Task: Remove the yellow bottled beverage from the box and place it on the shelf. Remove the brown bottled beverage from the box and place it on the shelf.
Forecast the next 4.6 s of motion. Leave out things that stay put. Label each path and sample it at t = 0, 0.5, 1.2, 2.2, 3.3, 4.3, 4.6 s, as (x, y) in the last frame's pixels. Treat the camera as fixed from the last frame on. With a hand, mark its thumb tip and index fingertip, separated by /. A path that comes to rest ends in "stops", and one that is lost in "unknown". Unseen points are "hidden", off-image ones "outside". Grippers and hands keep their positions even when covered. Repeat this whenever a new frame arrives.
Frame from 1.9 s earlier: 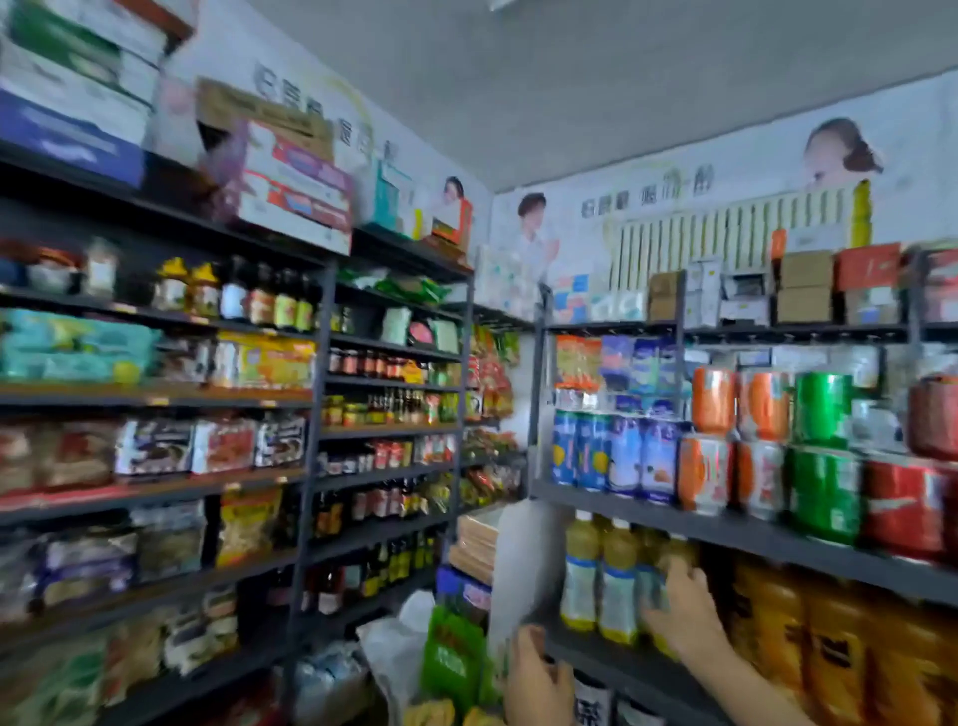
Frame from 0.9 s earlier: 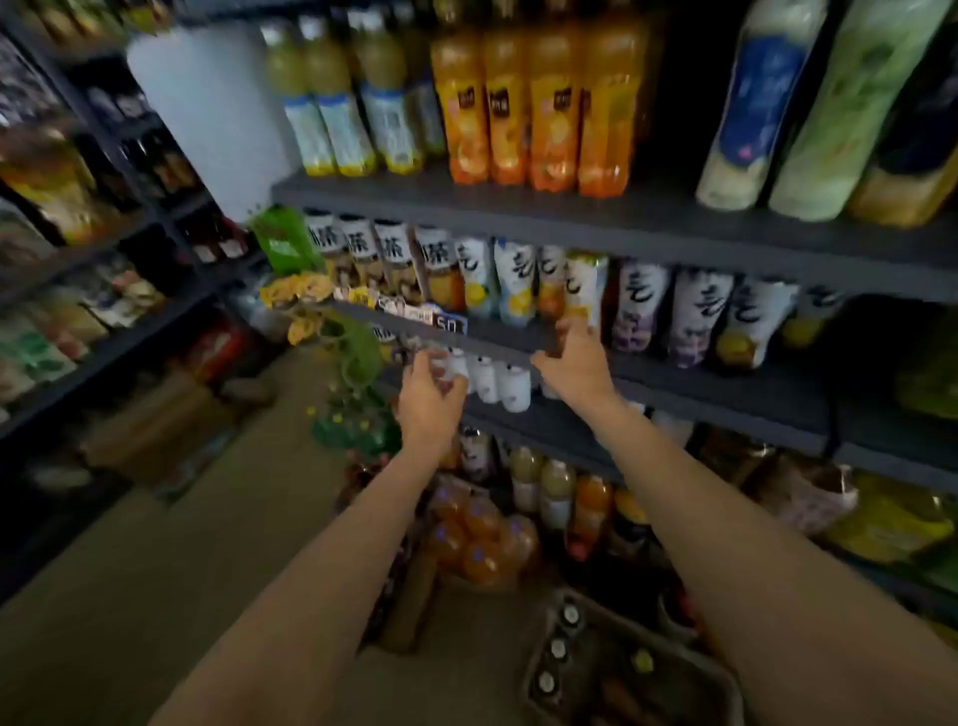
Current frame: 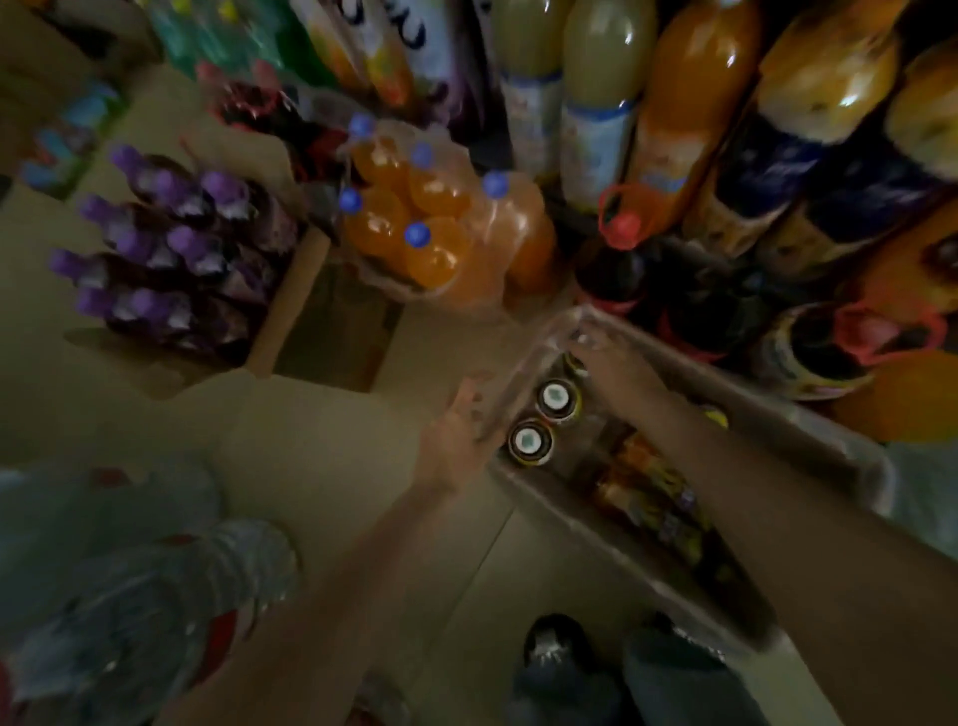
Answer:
yellow-label iced tea bottle with white cap: (576, 364) (622, 459) (468, 481) hidden hidden hidden hidden
yellow-label iced tea bottle with white cap: (557, 400) (557, 400) (608, 434) hidden hidden hidden hidden
left hand: (514, 419)/(491, 374) (647, 492)/(598, 391) (498, 477)/(460, 434) unknown
right hand: (587, 366)/(562, 336) (599, 417)/(599, 393) (605, 430)/(602, 407) unknown

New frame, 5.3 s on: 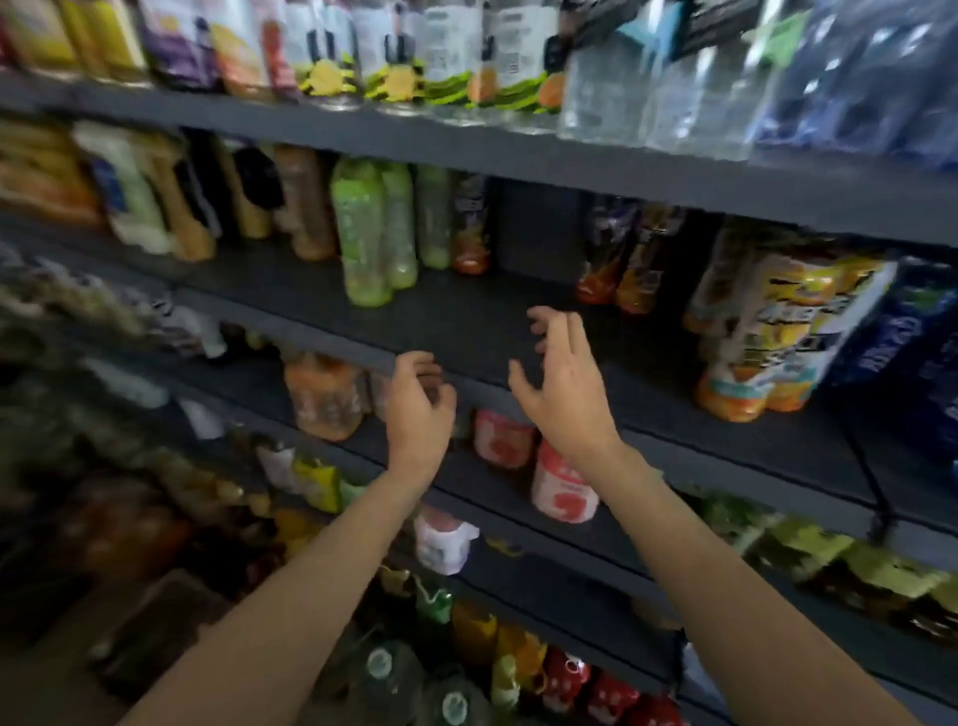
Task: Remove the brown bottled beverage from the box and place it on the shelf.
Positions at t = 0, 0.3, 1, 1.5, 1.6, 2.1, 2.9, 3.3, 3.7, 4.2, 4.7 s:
yellow-label iced tea bottle with white cap: hidden hidden (15, 621) (88, 662) (76, 653) outside (747, 345) (910, 398) (883, 373) hidden hidden
left hand: (443, 384)/(432, 358) (115, 484)/(98, 464) outside outside outside outside (582, 353)/(605, 327) (654, 403)/(672, 387) (577, 422)/(589, 409) (160, 653)/(170, 650) outside
right hand: (515, 362)/(529, 314) (178, 447)/(184, 407) (101, 626)/(117, 606) (105, 656)/(103, 648) (88, 647)/(96, 633) outside (689, 391)/(772, 363) (798, 410)/(880, 424) (812, 388)/(899, 382) (333, 541)/(350, 536) (106, 649)/(109, 647)

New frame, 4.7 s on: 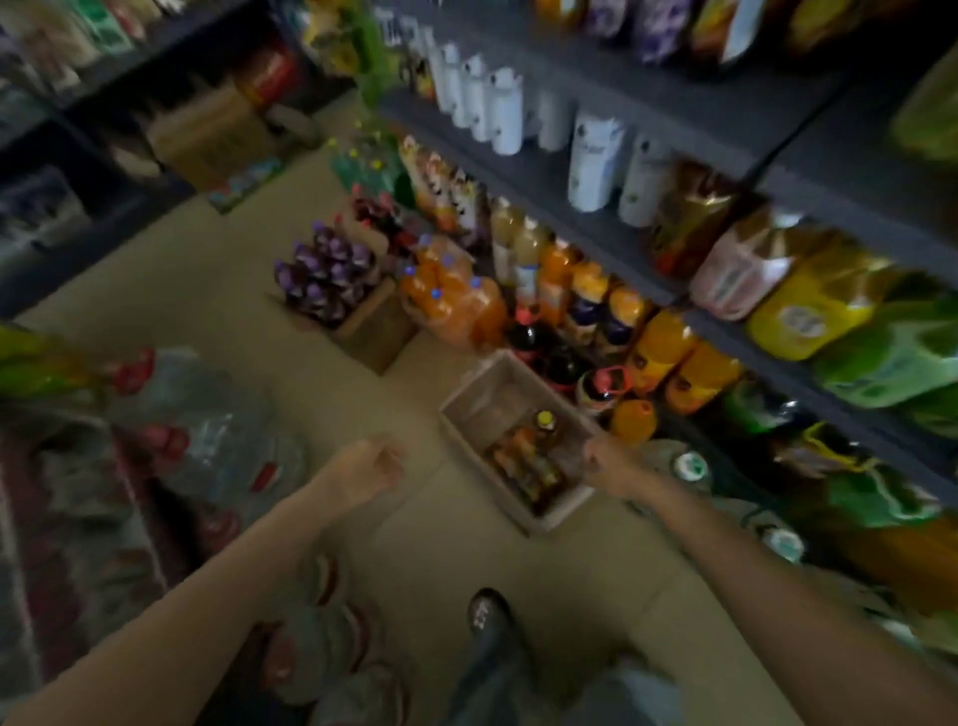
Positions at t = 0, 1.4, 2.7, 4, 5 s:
brown iced tea bottle with yellow cap: (545, 425) (463, 416) outside hidden hidden
left hand: (408, 480)/(410, 473) (475, 419)/(462, 396) unknown
right hand: (577, 472)/(584, 473) (536, 478)/(550, 465) unknown

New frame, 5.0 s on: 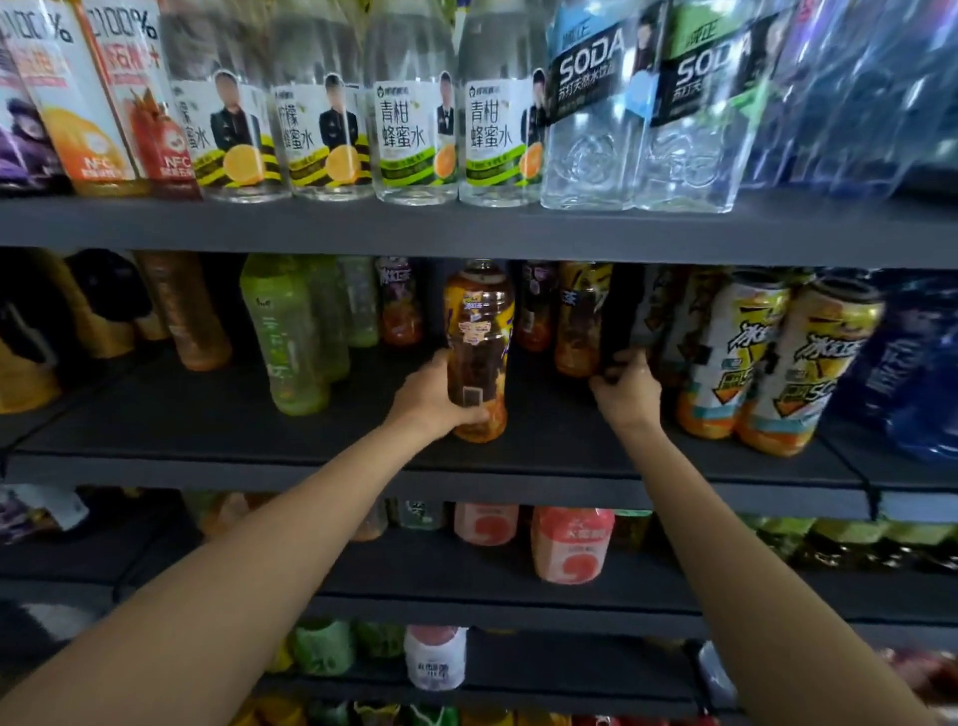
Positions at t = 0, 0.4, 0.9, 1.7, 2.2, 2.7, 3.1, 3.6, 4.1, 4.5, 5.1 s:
brown iced tea bottle with yellow cap: (479, 352) (565, 341) (613, 320) (613, 320) (613, 320) (613, 320) (613, 320) (613, 320) (613, 320) (613, 320) (596, 345)
brown iced tea bottle with yellow cap: outside outside outside outside outside outside outside (16, 514) (582, 382) (549, 360) (543, 351)
left hand: (491, 414)/(464, 357) (574, 394)/(544, 350) (457, 420)/(460, 389) outside outside outside outside (111, 615)/(136, 477) (468, 446)/(468, 400) (523, 430)/(502, 385) (552, 403)/(517, 377)
right hand: (595, 378)/(615, 360) (611, 395)/(621, 353) (538, 399)/(546, 361) outside outside outside outside outside/(106, 483) (542, 401)/(603, 376) (524, 391)/(566, 366) (583, 374)/(632, 349)

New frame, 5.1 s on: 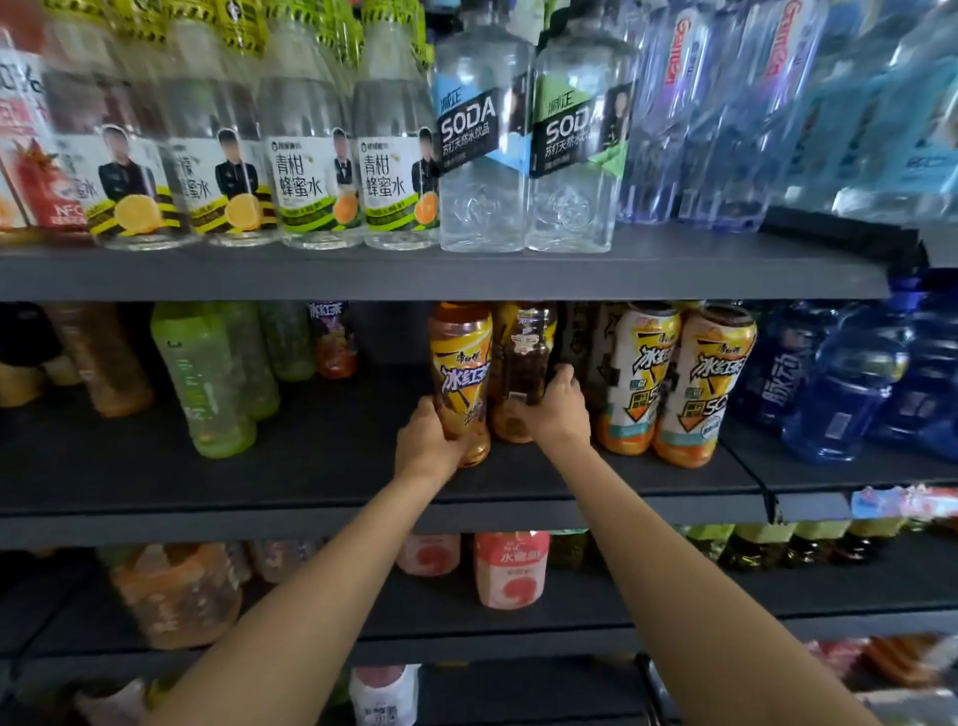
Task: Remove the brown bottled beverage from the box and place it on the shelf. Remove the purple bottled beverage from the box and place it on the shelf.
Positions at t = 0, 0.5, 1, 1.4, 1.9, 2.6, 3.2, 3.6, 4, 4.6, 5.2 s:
brown iced tea bottle with yellow cap: (461, 382) (462, 377) (514, 378) (492, 377) stops
left hand: (478, 430)/(445, 406) (478, 425)/(448, 393) (530, 430)/(498, 395) (375, 471)/(369, 434) outside unknown
right hand: (508, 400)/(554, 374) (510, 393)/(549, 372) (554, 400)/(563, 378) (456, 416)/(467, 386) outside outside outside outside outside outside outside

